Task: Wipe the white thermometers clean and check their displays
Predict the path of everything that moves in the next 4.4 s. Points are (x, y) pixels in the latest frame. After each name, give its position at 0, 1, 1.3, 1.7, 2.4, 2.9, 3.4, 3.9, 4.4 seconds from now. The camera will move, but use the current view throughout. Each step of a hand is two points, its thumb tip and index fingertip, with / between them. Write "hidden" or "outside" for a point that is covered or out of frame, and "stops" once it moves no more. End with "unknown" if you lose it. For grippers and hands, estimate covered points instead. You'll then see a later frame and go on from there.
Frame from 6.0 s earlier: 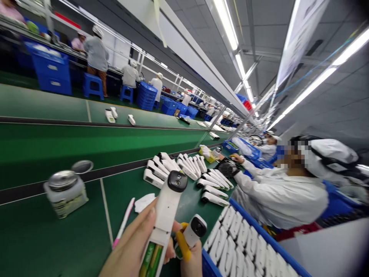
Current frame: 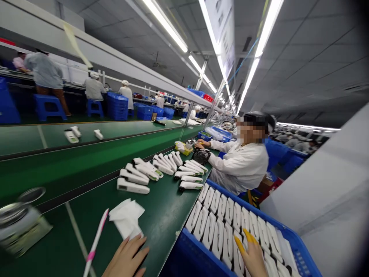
white thermometer with black head: (191, 178) (131, 239) outside outside outside outside outside outside (120, 272)
white thermometer with black head: (191, 185) outside outside outside hidden hidden hidden hidden hidden
white wiping cloth: (127, 216) (127, 216) (127, 216) (127, 216) (127, 216) (123, 210) (91, 273) (83, 201) (41, 207)
left hand: (145, 262)/(154, 248) (126, 249)/(124, 213) (129, 268)/(126, 227) (131, 270)/(128, 228) outside/(120, 251) outside/(94, 251) outside/(46, 219) outside/(26, 271) unknown
right hand: (235, 230)/(239, 222) (144, 256)/(129, 242) (141, 263)/(134, 244) (134, 274)/(125, 259) (139, 246)/(127, 241) (126, 206)/(128, 202) outside (58, 189)/(58, 182) (17, 210)/(14, 209)

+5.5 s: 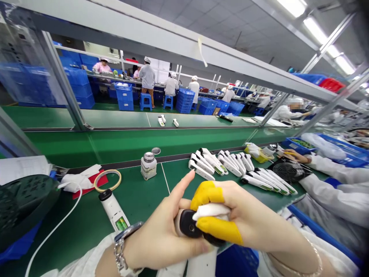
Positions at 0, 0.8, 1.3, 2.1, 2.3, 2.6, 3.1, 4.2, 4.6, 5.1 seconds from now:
white thermometer with black head: (180, 246) (179, 238) (188, 216) (197, 218) (199, 222) (205, 217) hidden (201, 214) stops
white thermometer with black head: (203, 258) (201, 245) (202, 202) (208, 201) (211, 203) (216, 203) (208, 198) (209, 201) (210, 202) (212, 203)
white wiping cloth: (211, 212) (213, 206) (222, 212) (224, 236) (218, 234) (221, 230) (208, 207) (209, 231) (208, 232) (211, 228)
left hand: (213, 252)/(190, 171) (210, 230)/(185, 167) (198, 219)/(187, 179) (192, 215)/(203, 199) (195, 214)/(207, 199) (201, 215)/(207, 192) (200, 210)/(204, 192) (202, 210)/(209, 209) (205, 210)/(210, 210) (207, 212)/(211, 211)
right hand: (197, 221)/(195, 220) (200, 211)/(202, 214) (210, 213)/(213, 206) (207, 221)/(205, 214) (209, 226)/(209, 221) (208, 228)/(208, 217) (195, 218)/(195, 206) (209, 220)/(211, 213) (207, 221)/(208, 217) (210, 222)/(211, 216)

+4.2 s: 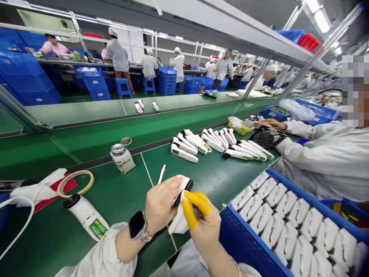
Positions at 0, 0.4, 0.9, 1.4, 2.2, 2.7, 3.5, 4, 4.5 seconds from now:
white thermometer with black head: (176, 200) (176, 200) (177, 201) (176, 200) (174, 197) (158, 193) (156, 212) stops
white thermometer with black head: (184, 185) (185, 186) (187, 186) (186, 185) (182, 182) (172, 185) (175, 204) stops
white wiping cloth: (179, 219) (179, 220) (181, 217) (181, 212) (180, 218) (191, 211) (198, 198) stops
left hand: (179, 195)/(183, 194) (181, 195)/(184, 195) (183, 196)/(185, 195) (181, 195)/(185, 190) (179, 193)/(182, 184) (166, 170)/(153, 160) stops
right hand: (185, 203)/(185, 197) (184, 205)/(183, 202) (186, 206)/(185, 201) (185, 205)/(182, 200) (182, 201)/(178, 195) (198, 204)/(201, 197) (203, 191)/(205, 184) stops

